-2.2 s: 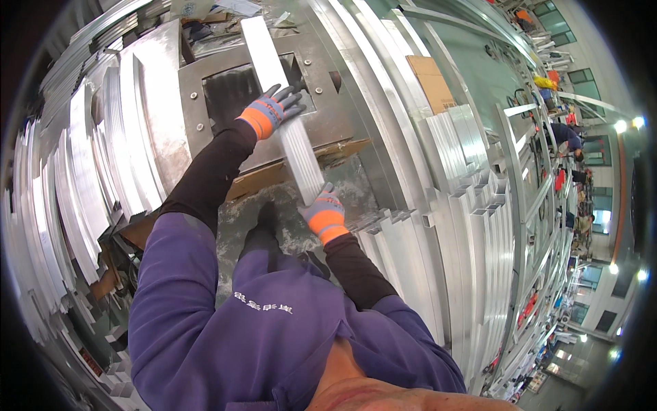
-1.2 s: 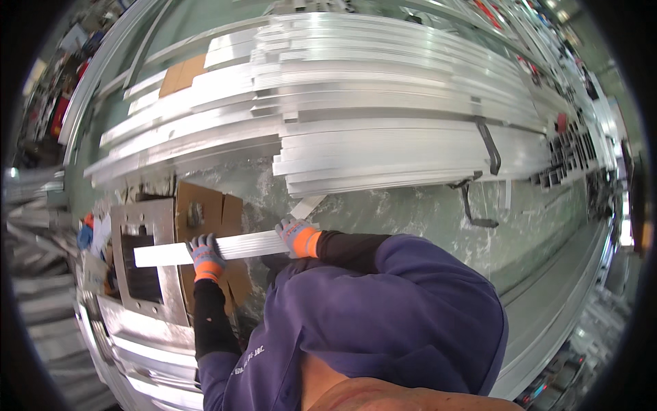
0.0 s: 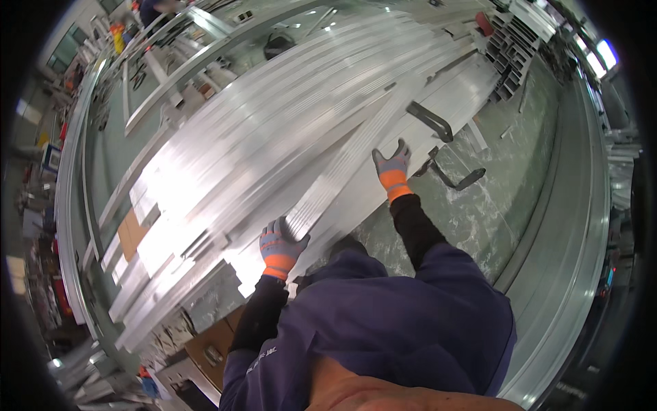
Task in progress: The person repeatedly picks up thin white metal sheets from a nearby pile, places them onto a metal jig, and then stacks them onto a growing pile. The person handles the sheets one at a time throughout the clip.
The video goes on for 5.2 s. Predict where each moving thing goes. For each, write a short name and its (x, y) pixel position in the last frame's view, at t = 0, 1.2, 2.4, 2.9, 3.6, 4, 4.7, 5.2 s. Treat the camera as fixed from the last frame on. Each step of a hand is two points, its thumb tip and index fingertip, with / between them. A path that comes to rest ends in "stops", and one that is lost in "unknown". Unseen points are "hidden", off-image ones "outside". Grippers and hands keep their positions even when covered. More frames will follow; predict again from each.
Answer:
ribbed aluminum profile: (359, 149) (388, 61) (378, 57) (378, 57) (378, 57) (378, 57) hidden hidden
left hand: (307, 237)/(283, 218) (240, 196)/(223, 195) (208, 143)/(206, 149) (221, 110)/(212, 110) (233, 110)/(224, 103) (253, 197)/(236, 183) (304, 388)/(298, 400) outside
right hand: (367, 151)/(392, 135) (373, 69)/(385, 76) (301, 132)/(297, 143) (274, 132)/(274, 146) (272, 128)/(277, 151) (279, 147)/(279, 151) (300, 261)/(304, 255) (328, 348)/(325, 337)

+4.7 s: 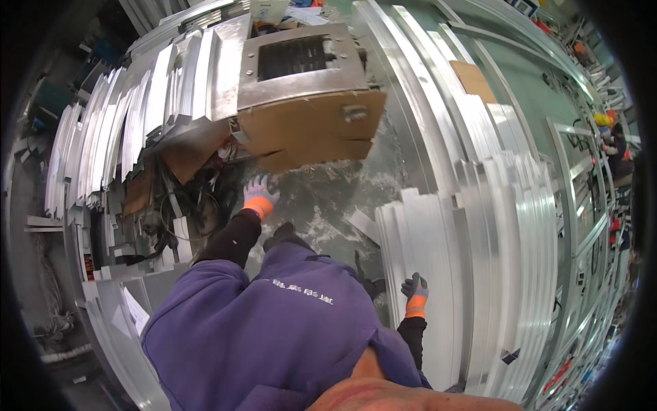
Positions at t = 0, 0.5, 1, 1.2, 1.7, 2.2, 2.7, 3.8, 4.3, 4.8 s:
ribbed aluminum profile: (188, 74) (182, 71) (194, 63) (206, 67) (252, 52) (262, 15) (272, 39) (272, 67) (268, 15) (280, 33)
left hand: (278, 193)/(264, 174) (209, 115)/(199, 111) (229, 122)/(238, 124) (246, 144)/(255, 140) (284, 131)/(288, 137) (276, 85)/(275, 77) (299, 50)/(286, 36) (288, 82)/(295, 80) (285, 79)/(281, 67) (306, 41)/(290, 31)
right hand: (417, 273)/(415, 275) (325, 258)/(335, 258) (297, 213)/(306, 210) (269, 154)/(277, 147) (286, 113)/(284, 130) (289, 64)/(298, 83) (291, 123)/(305, 126) (312, 151)/(305, 166) (293, 64)/(308, 82) (300, 97)/(322, 118)

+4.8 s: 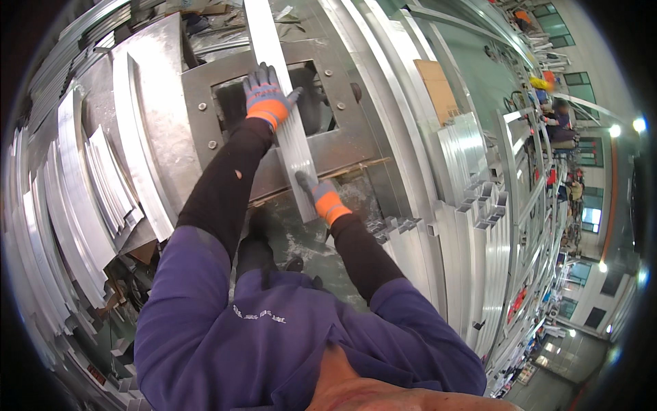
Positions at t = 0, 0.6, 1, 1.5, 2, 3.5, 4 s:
ribbed aluminum profile: (279, 103) (315, 215) (390, 177) (328, 194) (284, 138) (298, 137) (302, 190)
left hand: (299, 89)/(269, 65) (342, 211)/(309, 186) (420, 207)/(398, 174) (343, 218)/(355, 218) (297, 143)/(304, 143) (292, 144)/(322, 130) (306, 204)/(325, 188)
right hand: (297, 178)/(315, 186) (337, 291)/(338, 284) (357, 295)/(378, 275) (367, 273)/(364, 258) (320, 214)/(310, 215) (307, 247)/(341, 223) (320, 289)/(346, 266)

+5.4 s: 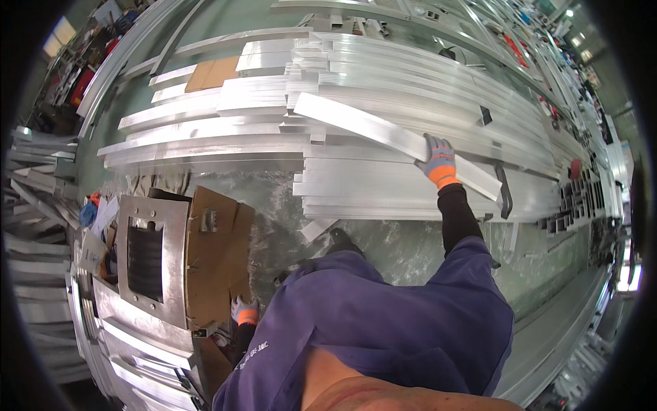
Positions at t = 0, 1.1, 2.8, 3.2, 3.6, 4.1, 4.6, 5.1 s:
ribbed aluminum profile: (406, 141) (370, 114) hidden hidden hidden hidden hidden hidden
ribbed aluminum profile: (144, 344) (144, 344) (183, 281) (219, 276) (201, 268) (139, 249) (141, 251) (193, 260)
left hand: (257, 299)/(238, 294) (267, 319)/(249, 326) (177, 283)/(186, 283) (229, 269)/(232, 281) (214, 279)/(216, 289) (188, 277)/(184, 281) (138, 264)/(128, 272) (182, 257)/(160, 268)
right hand: (415, 162)/(426, 133) (402, 126)/(410, 104) (252, 318)/(254, 298) (302, 283)/(312, 275) (264, 287)/(279, 274) (183, 262)/(175, 255) (197, 255)/(198, 255) (262, 275)/(273, 270)

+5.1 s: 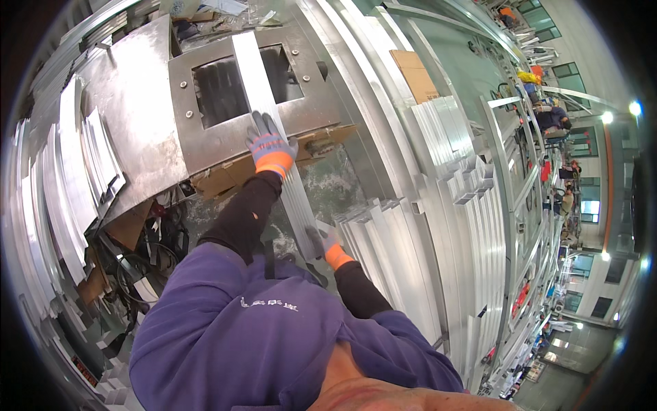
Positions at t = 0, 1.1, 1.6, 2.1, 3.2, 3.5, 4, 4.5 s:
ribbed aluminum profile: (275, 144) (246, 57) (246, 62) (282, 156) (267, 142) (248, 99) (275, 164) (297, 183)
left hand: (293, 138)/(263, 113) (260, 125)/(248, 112) (263, 60)/(242, 42) (303, 151)/(273, 124) (276, 161)/(289, 162) (255, 96)/(265, 96) (285, 180)/(298, 177) (293, 195)/(316, 182)
right hand: (309, 230)/(308, 231) (267, 139)/(292, 123) (262, 152)/(292, 131) (307, 262)/(334, 242) (293, 230)/(297, 224) (271, 164)/(276, 174) (308, 242)/(307, 241) (340, 255)/(330, 246)

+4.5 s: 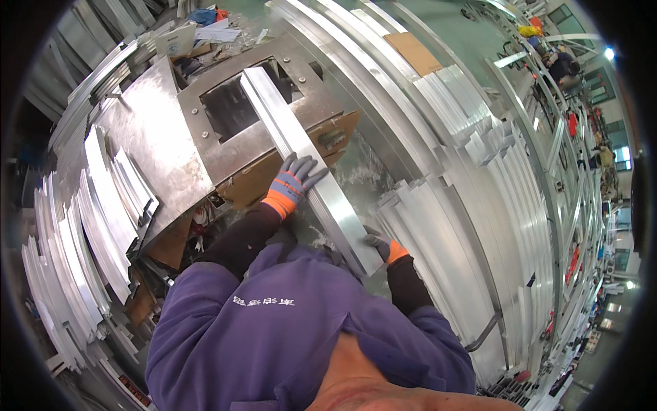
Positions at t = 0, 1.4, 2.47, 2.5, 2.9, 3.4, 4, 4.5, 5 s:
ribbed aluminum profile: (307, 172) (340, 204) (465, 326) (468, 326) (496, 332) (523, 319) stops
left hand: (308, 185)/(326, 168) (320, 210)/(339, 180) (460, 260)/(479, 253) (464, 260)/(482, 253) (492, 291)/(508, 283) (517, 298)/(530, 290) (503, 268)/(517, 255) (505, 267)/(515, 253) (481, 172)/(475, 150)
right hand: (365, 237)/(356, 230) (364, 265)/(381, 241) (457, 338)/(472, 334) (460, 339)/(475, 336) (490, 350)/(503, 344) (519, 336)/(526, 341) (517, 310)/(509, 307) (512, 305)/(506, 308) (514, 297)/(508, 296)

